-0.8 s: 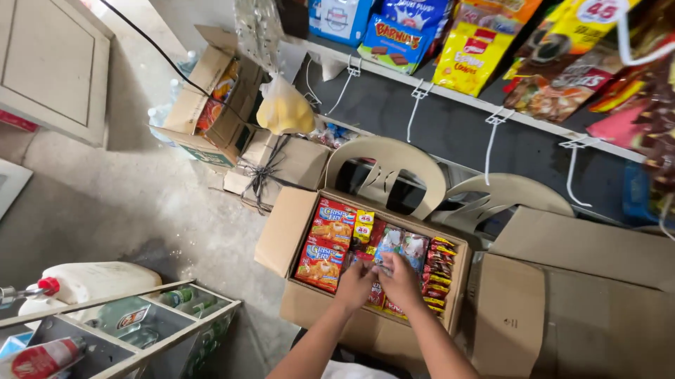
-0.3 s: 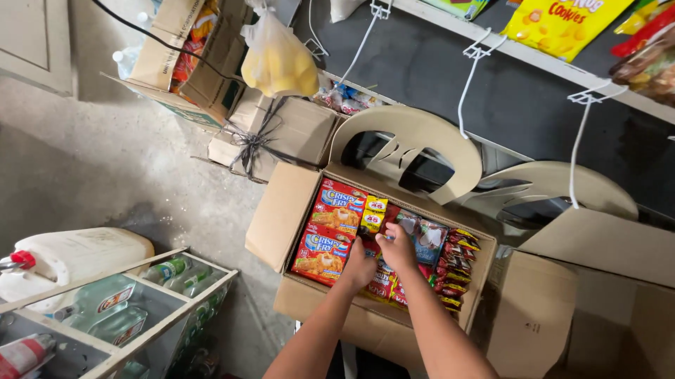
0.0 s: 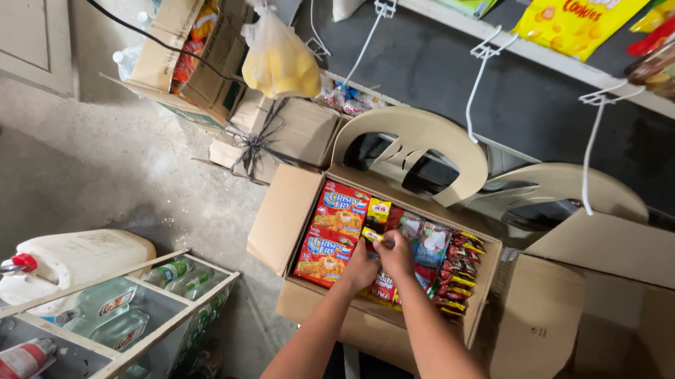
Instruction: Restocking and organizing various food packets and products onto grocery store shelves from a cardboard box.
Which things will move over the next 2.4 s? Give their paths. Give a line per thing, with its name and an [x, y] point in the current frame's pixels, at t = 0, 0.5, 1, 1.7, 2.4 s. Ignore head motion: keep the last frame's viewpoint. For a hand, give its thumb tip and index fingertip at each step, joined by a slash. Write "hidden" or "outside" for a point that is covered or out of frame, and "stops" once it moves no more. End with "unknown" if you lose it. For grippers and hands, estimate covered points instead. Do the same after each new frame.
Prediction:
yellow and black '45' coffee sachet: [371, 239] [392, 265] [401, 275] [429, 269] [440, 275]
left hand: [377, 259]/[368, 237] [380, 284]/[371, 277] [391, 303]/[395, 293] [418, 299]/[425, 287] [428, 307]/[432, 282]
right hand: [374, 239]/[383, 234] [397, 278]/[403, 267] [406, 308]/[409, 288] [431, 300]/[441, 279] [437, 314]/[462, 283]

